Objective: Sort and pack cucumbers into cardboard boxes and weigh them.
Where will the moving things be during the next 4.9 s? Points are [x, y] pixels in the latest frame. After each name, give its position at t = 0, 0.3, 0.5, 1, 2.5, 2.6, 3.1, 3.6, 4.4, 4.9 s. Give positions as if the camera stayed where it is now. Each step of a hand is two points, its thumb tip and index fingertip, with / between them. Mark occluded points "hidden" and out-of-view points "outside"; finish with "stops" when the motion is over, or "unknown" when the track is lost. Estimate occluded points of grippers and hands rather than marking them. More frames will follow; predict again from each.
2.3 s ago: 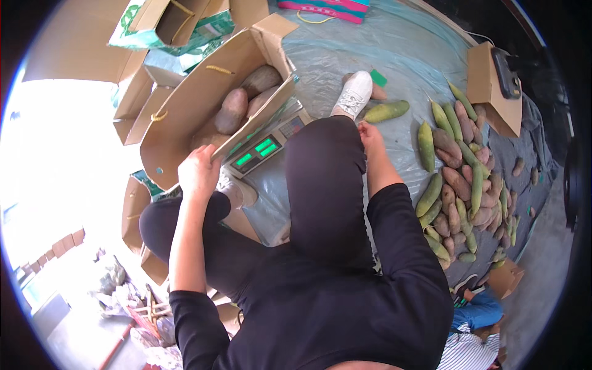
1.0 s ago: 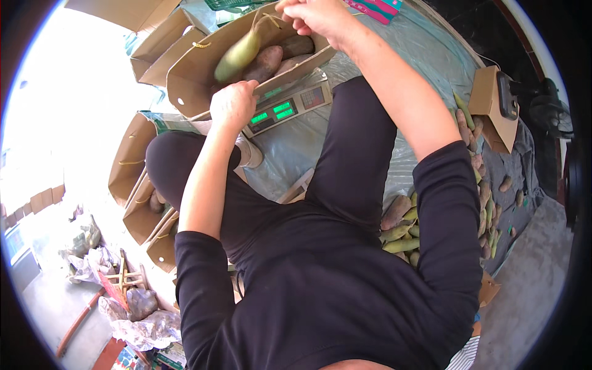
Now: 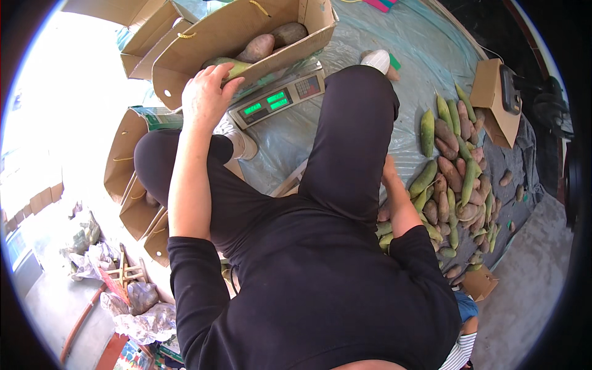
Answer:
large brown cucumber: [384, 212] [384, 212] [384, 212] [397, 203] outside [298, 7] [291, 43] stops
left hand: [238, 79]/[230, 67] [236, 85]/[227, 73] [235, 86]/[227, 73] [235, 84]/[227, 71] [238, 89]/[232, 82] [238, 89]/[232, 82] [239, 86]/[230, 74] [230, 83]/[223, 72] [140, 176]/[133, 173] [172, 208]/[153, 199]
right hand: [372, 156]/[370, 154] [366, 161]/[365, 157] [369, 165]/[367, 162] [392, 192]/[406, 194] outside outside [389, 91]/[390, 85] [383, 138]/[384, 134] [405, 49]/[404, 43] outside

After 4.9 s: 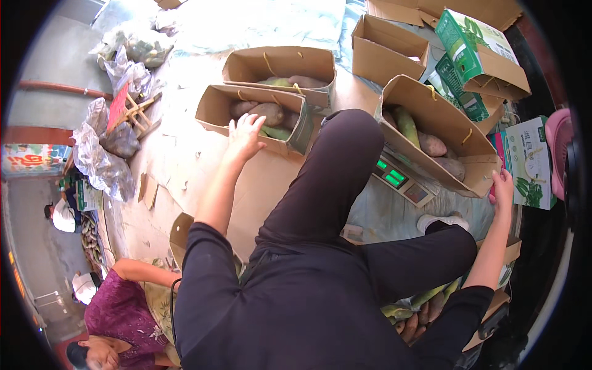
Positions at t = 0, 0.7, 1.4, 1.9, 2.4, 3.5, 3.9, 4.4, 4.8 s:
green cucumber: [406, 126] [406, 126] [406, 126] [406, 126] [406, 126] [406, 126] [403, 128] [295, 106] [234, 156]
large brown cucumber: [449, 167] [449, 167] [449, 167] [449, 167] [449, 167] [449, 167] [444, 162] [346, 111] [269, 166]
open cardboard box with yellow rope handles: [437, 137] [437, 137] [437, 137] [437, 137] [437, 137] [438, 136] [428, 128] [305, 88] [239, 148]
open cardboard box of cucumbers: [254, 118] [244, 153] [213, 233] [217, 217] [217, 217] hidden hidden hidden hidden
open cardboard box of cucumbers: [279, 74] [279, 74] [279, 74] [280, 75] [264, 121] [229, 208] stops
left hand: [263, 140]/[261, 116] [234, 187]/[237, 187] [213, 246]/[213, 243] [282, 103]/[287, 95] [247, 149]/[252, 150] [380, 101]/[368, 95] [362, 94]/[352, 100] [231, 97]/[227, 102] [185, 144]/[177, 147]
right hand: [494, 171]/[504, 170] [484, 189]/[488, 183] [483, 187]/[487, 181] [482, 189]/[486, 183] [483, 189]/[487, 183] [484, 172]/[493, 171] [492, 161]/[496, 169] [394, 96]/[395, 95] [290, 147]/[294, 141]

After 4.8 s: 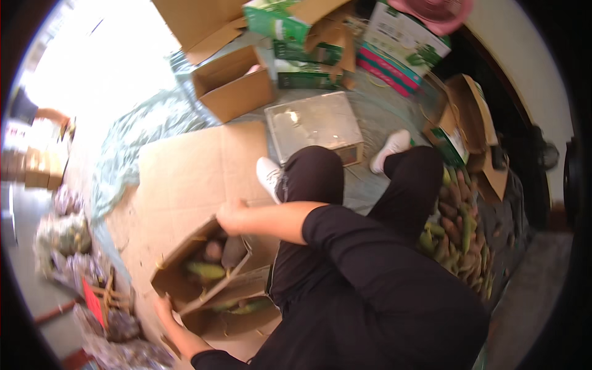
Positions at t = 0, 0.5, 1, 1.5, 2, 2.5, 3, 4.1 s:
green cucumber: [205, 270] [223, 272] [223, 272] [223, 272] [223, 272] [223, 272] [223, 272] hidden
open cardboard box with yellow rope handles: [202, 265] [229, 266] [234, 274] [310, 263] [310, 263] [310, 263] [310, 263] hidden
empty cardboard box with cucumber print: hidden [479, 281] [479, 281] [449, 193] [450, 193] [460, 128] [439, 123] [335, 99]
left hand: [166, 292]/[164, 299] [221, 263]/[214, 252] [253, 284]/[244, 287] [223, 248]/[221, 243] [278, 157]/[283, 146] [366, 138]/[395, 111] [317, 131]/[328, 123] [300, 136]/[298, 133]
right hand: [232, 228]/[231, 221] [226, 181]/[224, 179] [374, 102]/[370, 97] [413, 187]/[421, 175] [456, 202]/[458, 197] [493, 133]/[493, 119] [455, 97]/[457, 91] [393, 171]/[395, 174]

